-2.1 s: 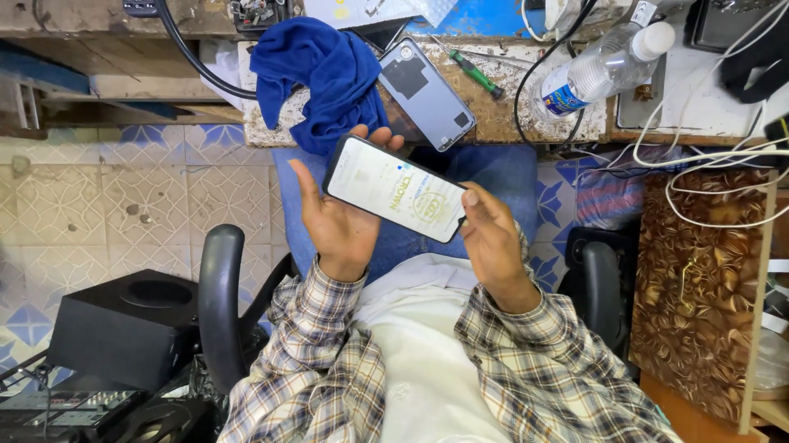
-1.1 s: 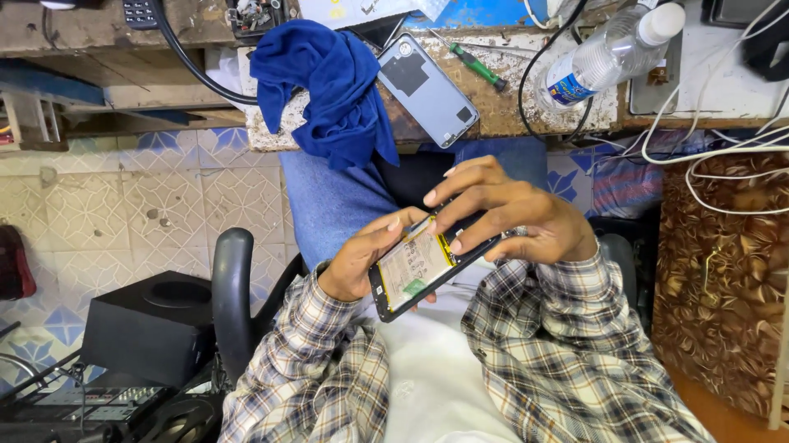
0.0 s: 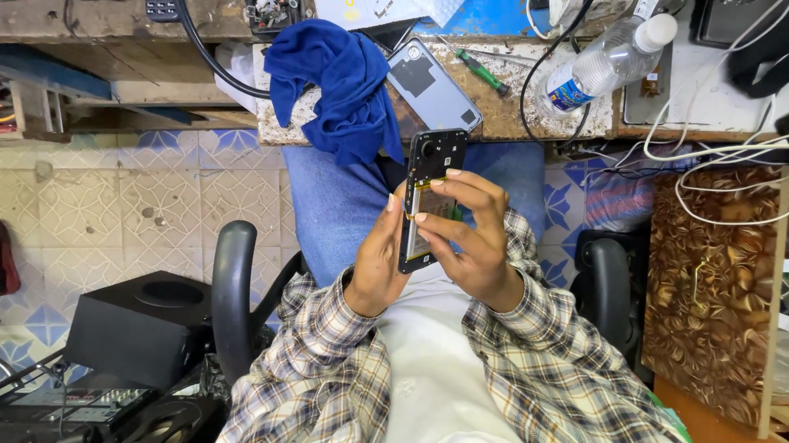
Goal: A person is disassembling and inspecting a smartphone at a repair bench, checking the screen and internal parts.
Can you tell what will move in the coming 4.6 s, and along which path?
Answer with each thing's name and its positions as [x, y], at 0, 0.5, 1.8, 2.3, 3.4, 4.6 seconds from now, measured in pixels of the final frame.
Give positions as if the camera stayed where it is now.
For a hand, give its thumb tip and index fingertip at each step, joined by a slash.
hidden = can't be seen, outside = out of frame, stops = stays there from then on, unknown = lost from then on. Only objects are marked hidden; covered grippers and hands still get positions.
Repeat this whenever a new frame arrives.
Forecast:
black smartphone body: [432, 199] [427, 201] [424, 197] [416, 195] [402, 194] [396, 197]
left hand: [389, 198]/[421, 168] [390, 195]/[418, 164] [386, 193]/[416, 163] [387, 189]/[406, 154] [387, 199]/[389, 160] [387, 204]/[365, 162]
right hand: [419, 228]/[415, 218] [415, 229]/[411, 222] [416, 228]/[409, 217] [409, 228]/[406, 211] [410, 215]/[412, 210] [409, 211]/[409, 204]

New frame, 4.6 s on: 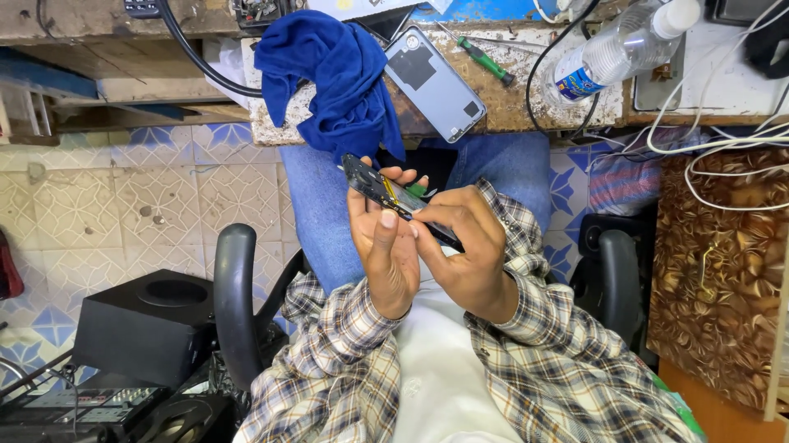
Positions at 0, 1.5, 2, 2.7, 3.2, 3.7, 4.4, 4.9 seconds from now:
black smartphone body: [399, 203] [400, 201] [392, 198] [395, 202] [404, 209] [392, 204] [381, 199] [388, 198]
light blue phone back cover: [434, 85] [434, 85] [435, 84] [474, 81] [477, 137] [493, 104] [492, 139] [504, 150]
left hand: [390, 212]/[365, 164] [390, 205]/[367, 162] [360, 196]/[365, 153] [357, 191]/[377, 145] [368, 201]/[388, 153] [354, 194]/[375, 149] [340, 192]/[363, 147] [345, 190]/[374, 149]
right hand: [414, 218]/[414, 211] [414, 221]/[419, 207] [470, 116]/[486, 92] [510, 111]/[524, 83] [499, 200]/[495, 127] [525, 149]/[508, 118] [506, 175]/[496, 146] [494, 182]/[510, 140]

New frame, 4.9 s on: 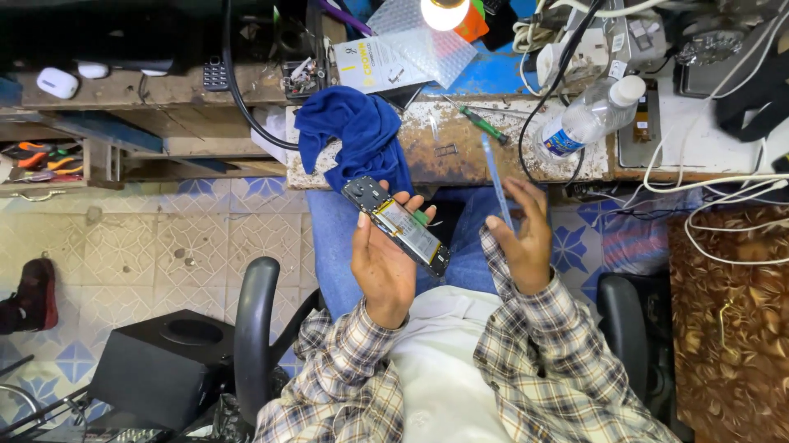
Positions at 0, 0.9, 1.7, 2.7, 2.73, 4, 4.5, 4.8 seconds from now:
light blue phone back cover: [498, 191] [414, 216] [413, 220] stops
left hand: [361, 216]/[387, 186] [363, 213]/[383, 179] [368, 218]/[388, 177] [375, 225]/[389, 181] stops
right hand: [490, 219]/[504, 184] [420, 257]/[420, 208] [423, 257]/[420, 210] [417, 260]/[412, 212] stops

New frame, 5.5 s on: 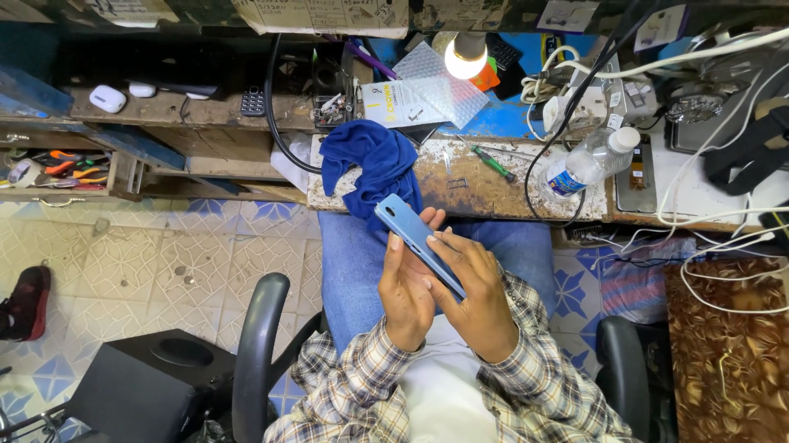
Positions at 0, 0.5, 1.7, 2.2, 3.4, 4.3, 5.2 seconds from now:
left hand: [398, 239]/[411, 210] [399, 238]/[413, 212] [409, 243]/[418, 206] [419, 251]/[424, 207] [417, 254]/[415, 205] [416, 253]/[418, 205] [422, 256]/[415, 203]
right hand: [425, 276]/[427, 238] [428, 274]/[428, 238] [442, 270]/[440, 233] [442, 271]/[441, 235] [439, 276]/[440, 238] [446, 275]/[444, 236] [447, 278]/[442, 238]

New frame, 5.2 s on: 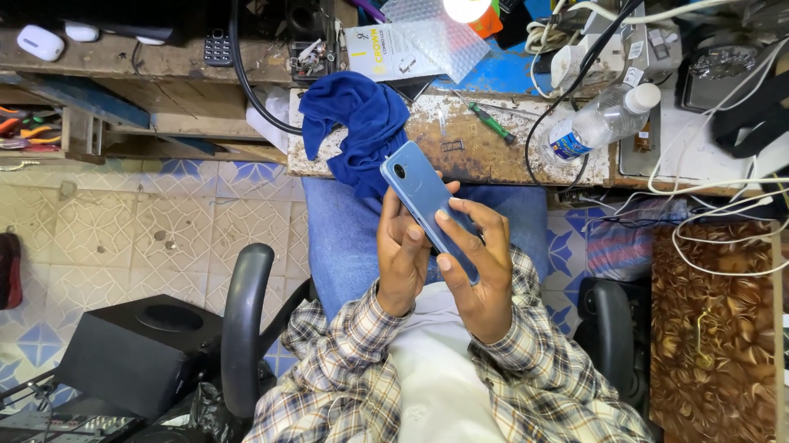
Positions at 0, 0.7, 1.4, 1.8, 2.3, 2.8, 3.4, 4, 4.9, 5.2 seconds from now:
black smartphone body: [427, 214] [427, 218] [419, 221] [417, 226] [412, 226] [417, 227] [404, 226] [403, 228] [407, 234] [408, 234]
light blue phone back cover: [429, 209] [431, 213] [421, 217] [420, 223] [414, 223] [419, 223] [406, 222] [406, 224] [410, 231] [410, 230]
metal tweezers: [507, 108] [507, 108] [507, 108] [507, 108] [507, 108] [507, 108] [482, 97] [459, 86] [505, 293] [499, 294]
left hand: [417, 230]/[408, 169] [417, 230]/[402, 166] [402, 216]/[408, 168] [399, 219]/[400, 172] [403, 231]/[395, 177] [390, 225]/[387, 171] [381, 222]/[364, 163] [381, 222]/[368, 164] [397, 243]/[371, 176] [399, 245]/[372, 177]
right hand: [445, 255]/[440, 211] [441, 257]/[437, 214] [437, 253]/[434, 213] [436, 259]/[431, 218] [438, 256]/[435, 223] [468, 263]/[442, 219] [500, 112]/[504, 100] [476, 103]/[472, 94] [462, 287]/[470, 276] [460, 285]/[458, 276]

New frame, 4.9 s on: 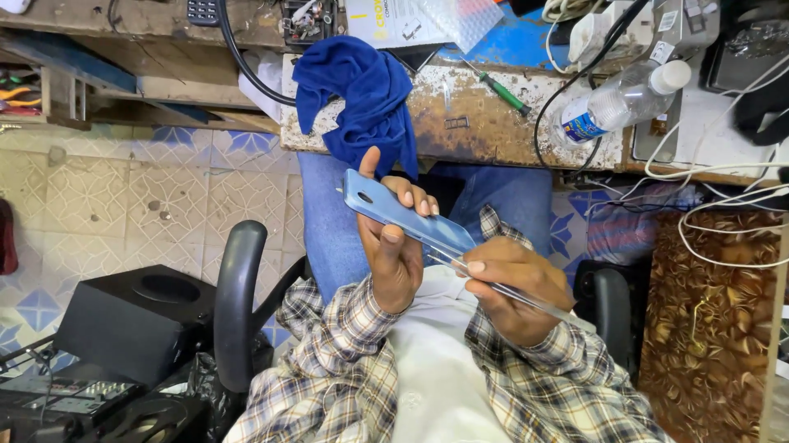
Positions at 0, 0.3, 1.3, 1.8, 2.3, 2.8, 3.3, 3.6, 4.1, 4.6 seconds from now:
black smartphone body: [407, 219] [407, 219] [422, 220] [454, 243] [453, 275] [453, 278] [453, 268] [452, 265] [453, 267] [443, 256]
light blue phone back cover: [409, 215] [410, 215] [425, 216] [456, 242] [457, 275] [456, 278] [454, 268] [453, 265] [454, 266] [446, 254]
metal tweezers: [512, 293] [505, 294] [512, 280] [490, 241] [515, 215] [512, 211] [522, 194] [515, 198] [515, 200] [502, 193]
left hand: [395, 229]/[370, 154] [398, 232]/[371, 155] [406, 221]/[391, 152] [445, 228]/[416, 146] [450, 233]/[499, 212] [458, 243]/[504, 239] [484, 248]/[504, 231] [486, 231]/[500, 245] [482, 225]/[487, 257] [459, 204]/[482, 212]
right hand: [463, 279]/[472, 267] [461, 277]/[459, 267] [485, 270]/[462, 238] [466, 236]/[452, 191] [478, 215]/[465, 211] [471, 213]/[461, 211] [486, 186]/[469, 181] [491, 189]/[471, 193] [489, 189]/[469, 196] [481, 175]/[461, 169]

